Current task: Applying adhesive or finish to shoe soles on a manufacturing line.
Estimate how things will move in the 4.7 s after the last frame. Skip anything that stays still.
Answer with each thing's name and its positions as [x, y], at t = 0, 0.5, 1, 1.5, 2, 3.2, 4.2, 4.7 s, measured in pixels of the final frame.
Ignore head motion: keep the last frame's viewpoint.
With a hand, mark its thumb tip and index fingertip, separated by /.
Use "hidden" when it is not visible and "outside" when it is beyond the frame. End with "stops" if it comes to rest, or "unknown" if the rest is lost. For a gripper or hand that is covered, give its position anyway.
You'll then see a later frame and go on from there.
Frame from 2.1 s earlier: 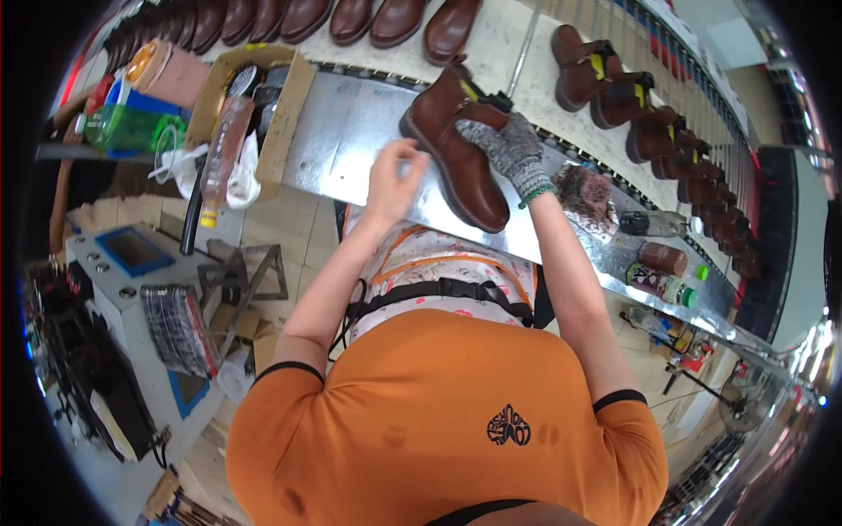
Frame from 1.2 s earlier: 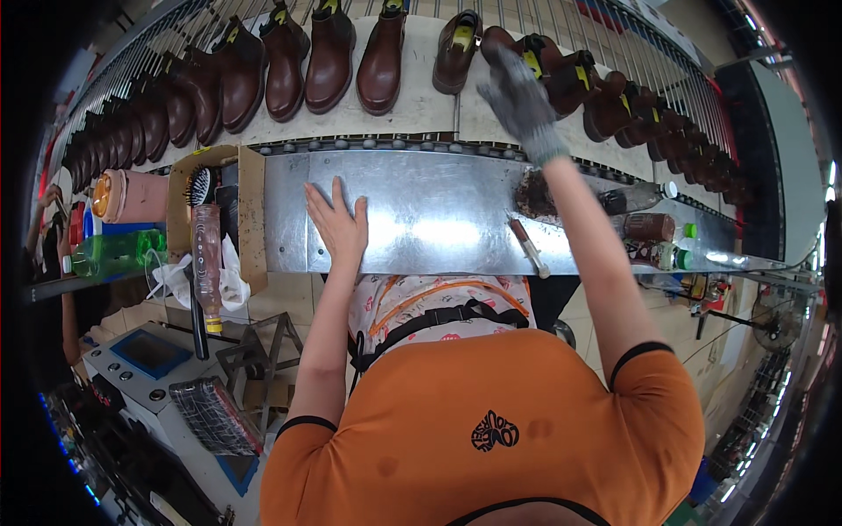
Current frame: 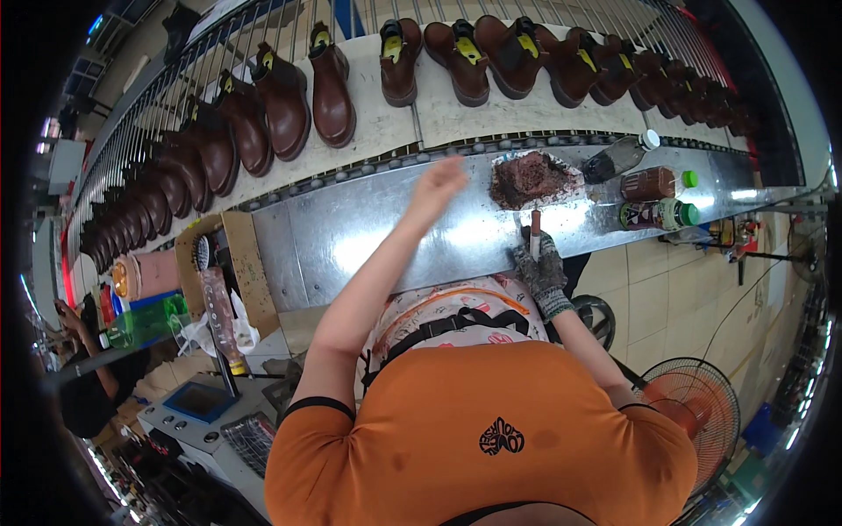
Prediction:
syringe of brown liquid: [535, 234] [530, 238] [532, 237] [528, 237] [546, 228] [623, 64] [635, 57] [539, 239]
brown leather ankle boot: [331, 92] [326, 99] [322, 130] [384, 232] [383, 233] [293, 246] stops
brown leather ankle boot: [572, 70] [572, 70] [572, 70] [572, 70] [572, 70] [576, 61] [507, 186] [388, 215]
left hand: [464, 175]/[457, 157] [348, 106]/[300, 89] [340, 147]/[325, 133] [360, 248]/[340, 219] [332, 142]/[371, 140] [217, 195]/[257, 189] [496, 236]/[485, 170] [399, 213]/[380, 199]
right hand: [520, 248]/[530, 232] [514, 251]/[520, 239] [515, 251]/[520, 238] [512, 254]/[516, 240] [527, 245]/[547, 213] [578, 58]/[599, 59] [580, 155]/[591, 97] [531, 256]/[547, 225]

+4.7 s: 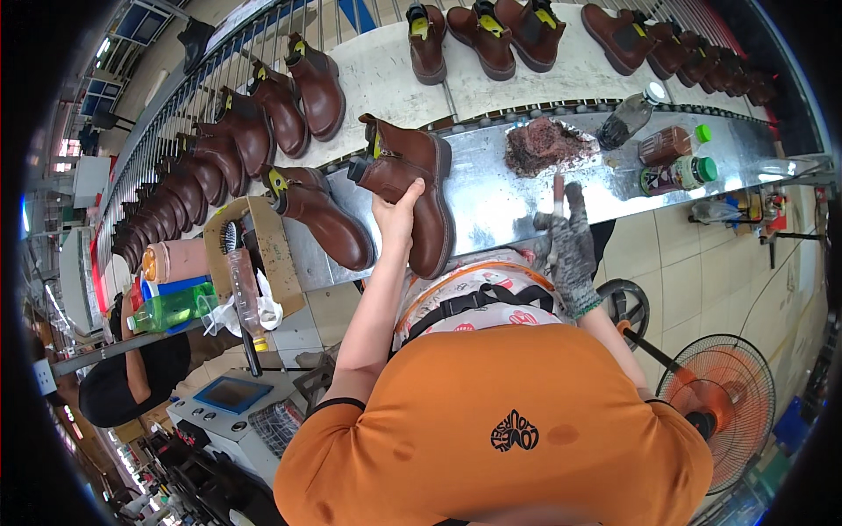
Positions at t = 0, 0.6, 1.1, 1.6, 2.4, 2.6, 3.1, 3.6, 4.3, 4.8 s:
syringe of brown liquid: [559, 196] [515, 175] [456, 163] [458, 173] [570, 49] [589, 30] outside [620, 86] [564, 175] [431, 151]
brown leather ankle boot: [322, 217] [322, 217] [322, 217] [322, 217] [322, 217] [322, 217] [322, 217] [315, 214] [381, 214] [377, 204]
brown leather ankle boot: [412, 187] [417, 189] [418, 191] [419, 191] [562, 37] outside [605, 28] [602, 46] stops
left hand: [422, 182]/[403, 172] [431, 188]/[405, 176] [433, 190]/[407, 177] [437, 189]/[409, 175] [497, 39]/outside [279, 48]/[253, 26] [247, 226]/[250, 220] [256, 169]/[292, 165] [317, 146]/[364, 168] [308, 162]/[359, 182]
right hand: [554, 216]/[568, 188] [526, 213]/[520, 197] [465, 188]/[464, 177] [474, 194]/[461, 167] [590, 27]/outside outside [608, 16]/[621, 2] [612, 109]/[618, 86] [569, 207]/[574, 189] [457, 168]/[447, 159]

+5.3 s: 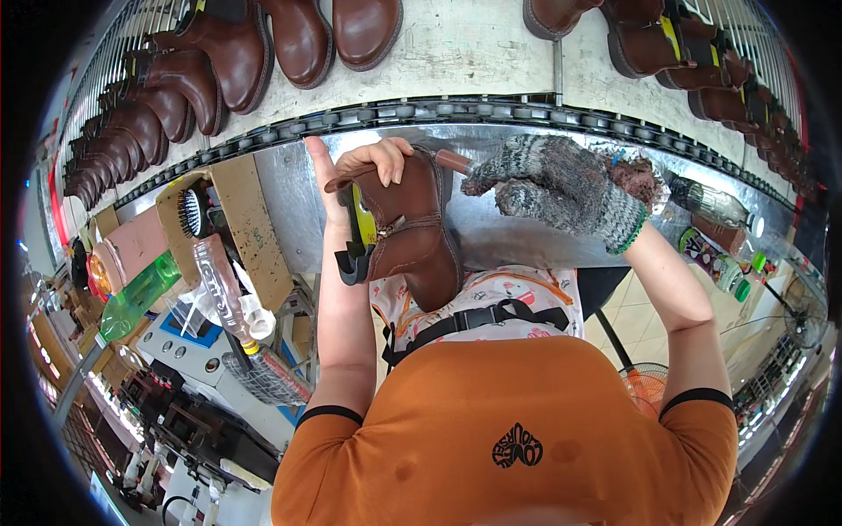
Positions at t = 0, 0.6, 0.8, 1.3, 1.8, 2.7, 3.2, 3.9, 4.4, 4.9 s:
syringe of brown liquid: [459, 164] [458, 160] [465, 178] [471, 228] [456, 251] [506, 273] [523, 262] [546, 270] [552, 284] [561, 311]
brown leather ankle boot: [408, 224] [407, 221] [405, 221] [403, 213] [389, 204] [388, 193] [400, 186] [415, 213] [453, 244] [486, 242]
left hand: [297, 143]/[383, 184] [296, 143]/[384, 181] [297, 140]/[383, 180] [294, 135]/[378, 172] [273, 141]/[345, 162] [230, 193]/[305, 163] [291, 170]/[326, 129] [351, 234]/[310, 211] [434, 306]/[395, 277] [495, 319]/[476, 286]
right hand: [501, 198]/[479, 181] [500, 175]/[476, 170] [504, 212]/[466, 173] [492, 266]/[478, 252] [479, 283]/[460, 264] [522, 294]/[510, 276] [591, 246]/[531, 249] [604, 268]/[545, 263] [596, 288]/[548, 274] [576, 325]/[569, 310]

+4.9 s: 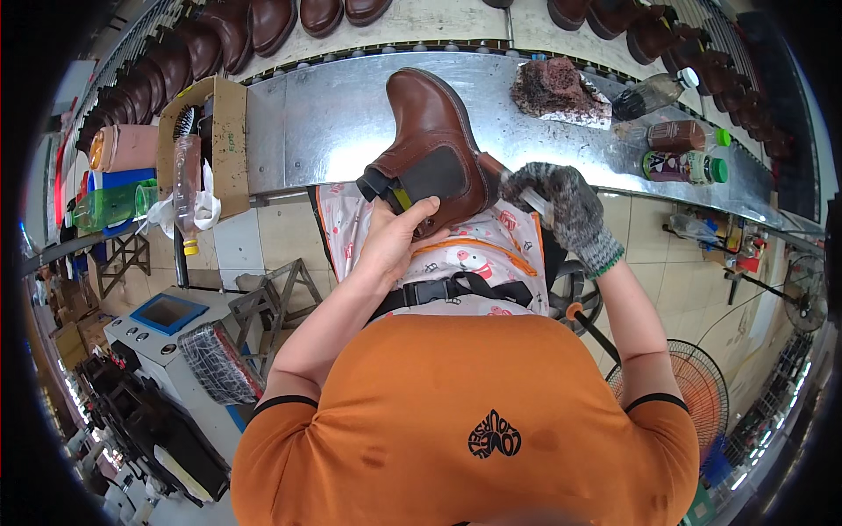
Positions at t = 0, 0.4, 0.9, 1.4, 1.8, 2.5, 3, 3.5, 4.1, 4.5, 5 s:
syringe of brown liquid: [509, 181] [539, 202] [548, 201] [570, 135] [561, 157] [561, 154] [562, 166] [567, 149] [566, 153] [565, 153] [537, 147]
brown leather ankle boot: [432, 154] [438, 139] [432, 120] outside outside outside stops
brown leather ankle boot: [367, 11] [367, 11] [367, 11] [367, 11] [367, 11] [380, 26] [375, 102] stops
left hand: [437, 198]/[419, 183] [434, 167]/[442, 171] [412, 137]/[431, 140] outside outside [389, 12]/[362, 10] [440, 109]/[419, 74] [504, 27]/[489, 24] [516, 28]/[500, 28] [505, 55]/[475, 32] [355, 13]/outside
right hand: [530, 193]/[519, 186] [579, 231]/[546, 225] [573, 235]/[552, 228] [551, 155]/[566, 133] [556, 160]/[549, 146] [568, 158]/[549, 140] [548, 170]/[567, 152] [554, 150]/[560, 142] [547, 160]/[553, 150] [547, 157]/[551, 152] [526, 163]/[551, 132]

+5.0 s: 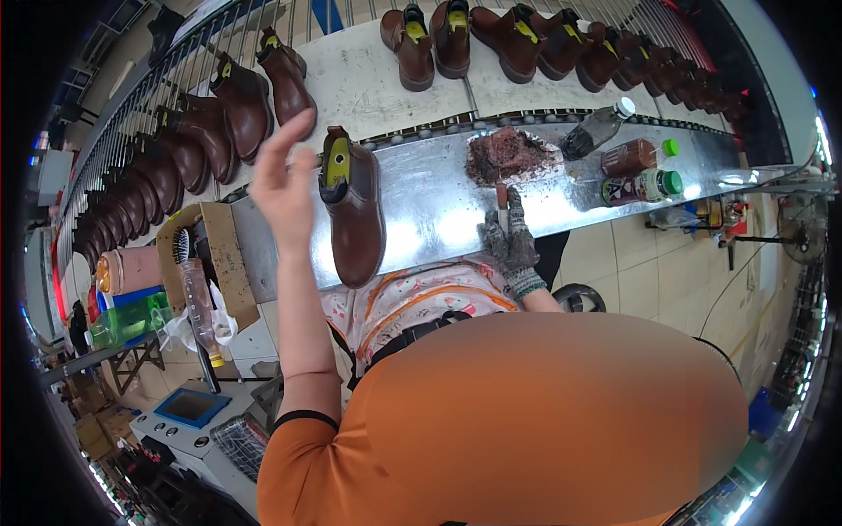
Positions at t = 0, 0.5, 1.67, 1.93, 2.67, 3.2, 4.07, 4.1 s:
syringe of brown liquid: [503, 209] [500, 217] [439, 197] [435, 196] [396, 210] [421, 226] [462, 219] [461, 217]
brown leather ankle boot: [353, 210] [355, 208] [374, 222] [363, 217] [337, 204] [336, 199] [356, 206] [357, 207]
left hand: [311, 149]/[307, 121] [313, 104]/[357, 143] [274, 242]/[341, 251] unknown
right hand: [496, 226]/[512, 191] [497, 237]/[509, 205] [473, 251]/[456, 221] [468, 248]/[451, 221] [422, 243]/[412, 236] [442, 239]/[430, 242] [471, 220]/[459, 224] [469, 218]/[459, 222]

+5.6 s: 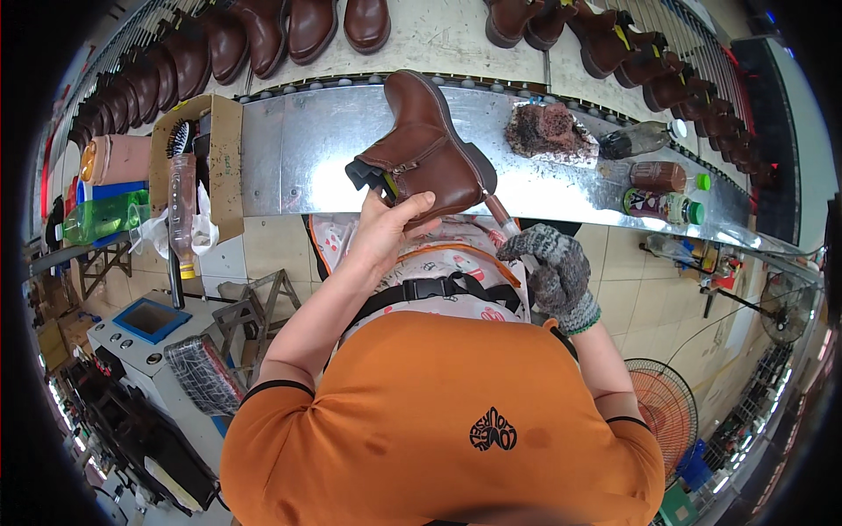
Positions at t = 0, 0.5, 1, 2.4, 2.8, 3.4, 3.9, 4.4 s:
syringe of brown liquid: [507, 224] [538, 227] [544, 185] [525, 180] [531, 179] [530, 152] [496, 141] [476, 139]
brown leather ankle boot: [428, 151] [428, 127] outside outside stops
brown leather ankle boot: [367, 24] [367, 24] [367, 24] [394, 144] [379, 150] [386, 138] [391, 123] [380, 121]
left hand: [431, 194]/[409, 176] [412, 152]/[411, 146] [474, 1]/outside [392, 171]/[370, 130] [388, 41]/[413, 72] [358, 97]/[377, 130] [360, 103]/[382, 136] [340, 84]/[362, 122]
right hand: [529, 266]/[512, 251] [570, 238]/[547, 229] [523, 196]/[534, 184] [513, 197]/[535, 169] [518, 199]/[542, 170] [537, 200]/[531, 183] [498, 207]/[496, 167] [484, 195]/[476, 174]

